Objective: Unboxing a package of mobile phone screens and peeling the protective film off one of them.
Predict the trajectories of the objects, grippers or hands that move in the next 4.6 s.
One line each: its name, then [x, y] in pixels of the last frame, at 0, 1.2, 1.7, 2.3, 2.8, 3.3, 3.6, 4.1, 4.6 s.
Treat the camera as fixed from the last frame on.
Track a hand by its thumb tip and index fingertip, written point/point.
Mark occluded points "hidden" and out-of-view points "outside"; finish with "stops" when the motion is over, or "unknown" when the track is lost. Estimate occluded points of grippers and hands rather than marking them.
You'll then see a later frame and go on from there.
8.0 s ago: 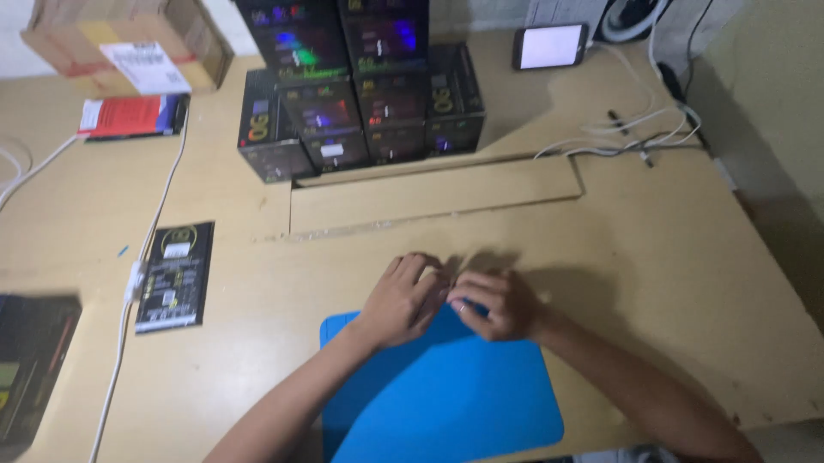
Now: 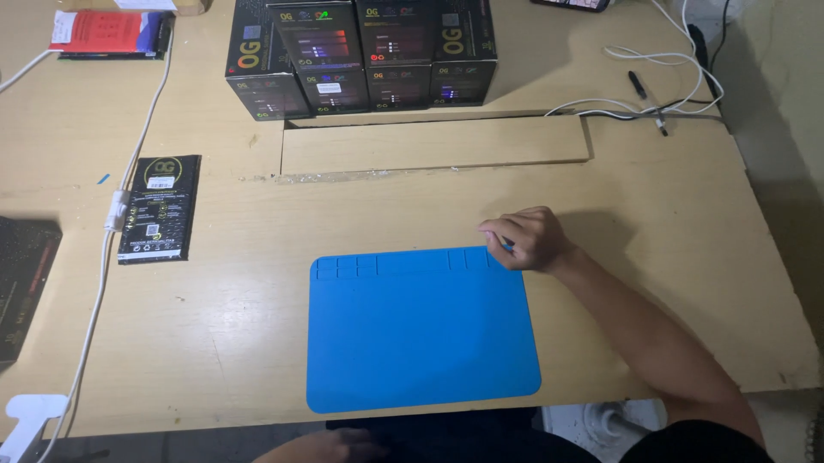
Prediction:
black OG cardboard box: [463, 54] [463, 54] [464, 45] [499, 194] [406, 292] [431, 268] [423, 270] [430, 263] [421, 267]
left hand: outside [402, 213]/[400, 230] [406, 237]/[402, 239] [420, 303]/[420, 190] [373, 294]/[411, 257] [341, 223]/[380, 243] [330, 224]/[385, 241] [340, 254]/[348, 248] [450, 342]/[446, 308]
right hand: [490, 232]/[484, 231] [451, 92]/[481, 31] [427, 94]/[474, 52] [475, 289]/[582, 251] [479, 319]/[495, 201] [469, 313]/[481, 216] [460, 316]/[474, 227] [461, 310]/[487, 224] [475, 284]/[457, 239]

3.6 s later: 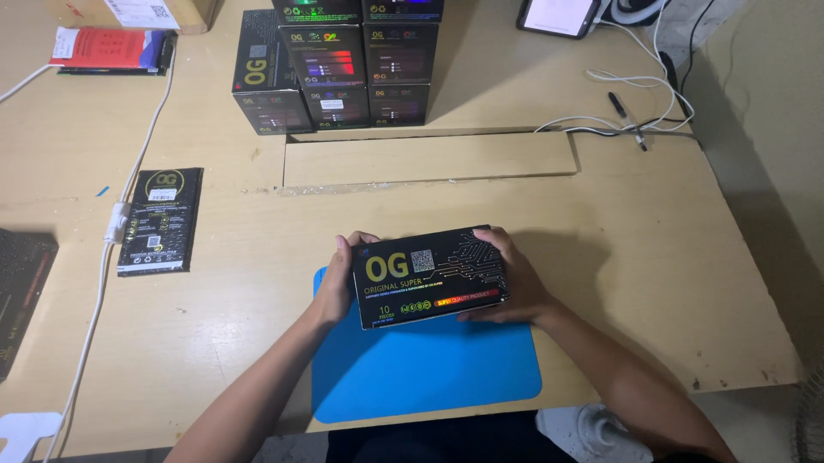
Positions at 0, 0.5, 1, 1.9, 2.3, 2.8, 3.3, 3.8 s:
left hand: [340, 233]/[390, 250] [354, 260]/[361, 254] [457, 344]/[454, 312] [465, 351]/[440, 344] [472, 361]/[438, 359] [467, 352]/[438, 347] [461, 347]/[433, 343] [403, 295]/[402, 246]
right hand: [463, 322]/[475, 236] [464, 315]/[487, 232] [481, 288]/[463, 246] [436, 335]/[401, 223] [448, 322]/[402, 221] [447, 316]/[397, 235] [456, 174]/[445, 159] [441, 260]/[439, 224]

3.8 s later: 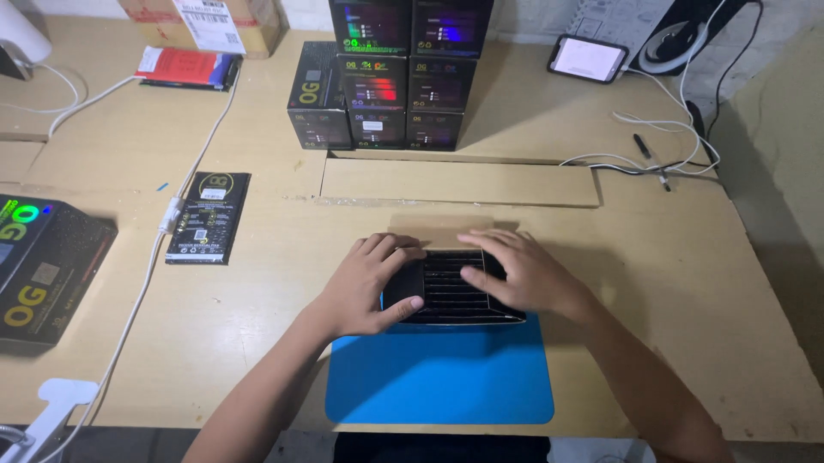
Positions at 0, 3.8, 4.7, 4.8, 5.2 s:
left hand: [422, 301]/[425, 257] [396, 266]/[408, 249] [398, 279]/[409, 243] [401, 277]/[410, 240] [367, 241]/[404, 241]
right hand: [460, 272]/[460, 241] [763, 262]/[722, 205] [453, 323]/[457, 254] [443, 358]/[439, 251] [437, 340]/[435, 240]

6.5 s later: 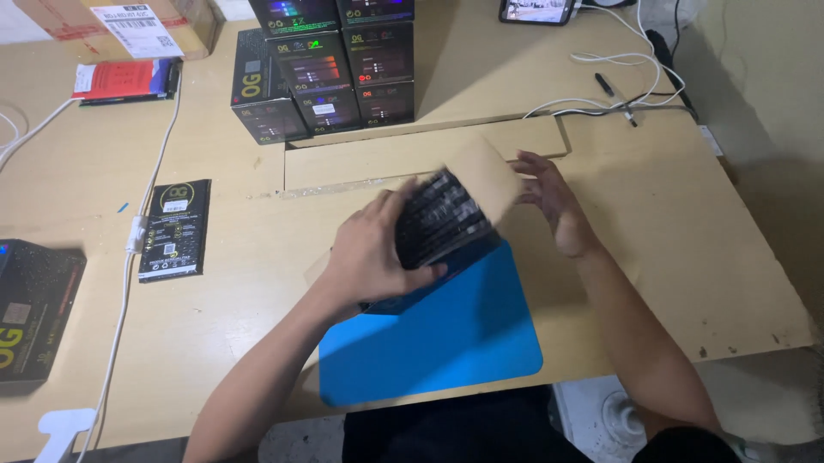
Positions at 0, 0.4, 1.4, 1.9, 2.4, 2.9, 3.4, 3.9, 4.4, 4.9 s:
black OG cardboard box: [431, 234] [370, 229] [379, 235] [393, 232] [398, 230] [423, 211] [496, 128] [438, 160] [426, 107] [363, 105]
stack of black screen packets: [435, 221] hidden hidden hidden hidden [372, 256] [356, 225] [365, 237] [359, 235] [360, 231]
left hand: [439, 277]/[414, 178] [330, 226]/[374, 207] [321, 231]/[379, 225] [322, 233]/[367, 222] [335, 245]/[376, 226] [351, 233]/[374, 212] [298, 217]/[352, 208] [299, 225]/[350, 208] [287, 232]/[340, 208] [301, 222]/[355, 212]
right hand: [555, 180]/[524, 152] [416, 284]/[418, 199] [415, 265]/[416, 196] [439, 264]/[437, 198] [448, 263]/[440, 201] [483, 232]/[462, 177] [568, 148]/[524, 138] [471, 198]/[483, 197] [446, 159]/[450, 156] [383, 143]/[381, 114]

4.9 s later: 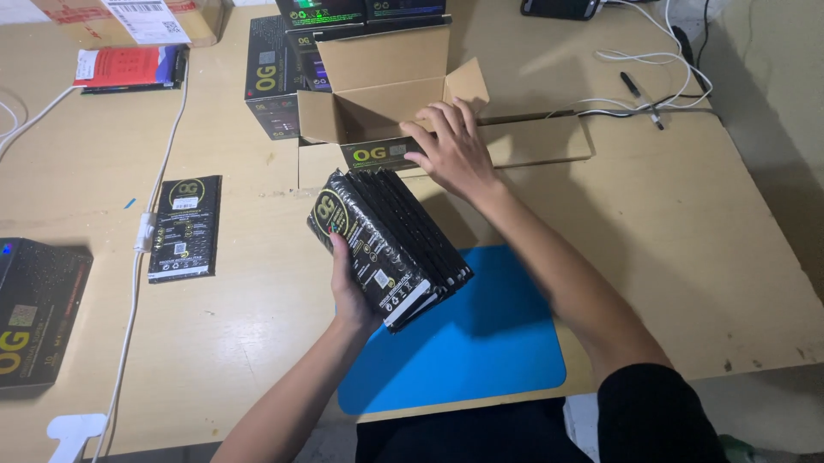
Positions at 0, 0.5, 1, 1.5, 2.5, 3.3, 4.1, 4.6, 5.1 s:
stack of black screen packets: [389, 248] [420, 258] [440, 263] [439, 260] [470, 214] [464, 207] stops
single black OG screen packet: hidden hidden hidden hidden [470, 206] [514, 226] [452, 283] [445, 300] [449, 302]
left hand: [327, 237]/[379, 225] [406, 242]/[379, 216] [446, 329]/[408, 239] [435, 345]/[407, 234] [484, 210]/[448, 211] [434, 274]/[419, 226] [464, 310]/[442, 234] [461, 323]/[476, 261] [463, 328]/[463, 251]
right hand: [407, 152]/[407, 123] [439, 302]/[447, 206] [447, 321]/[430, 284] [450, 336]/[443, 228] [467, 210]/[468, 223] [500, 245]/[502, 255] [530, 268]/[491, 263] [490, 299]/[493, 299] [554, 218]/[548, 233]

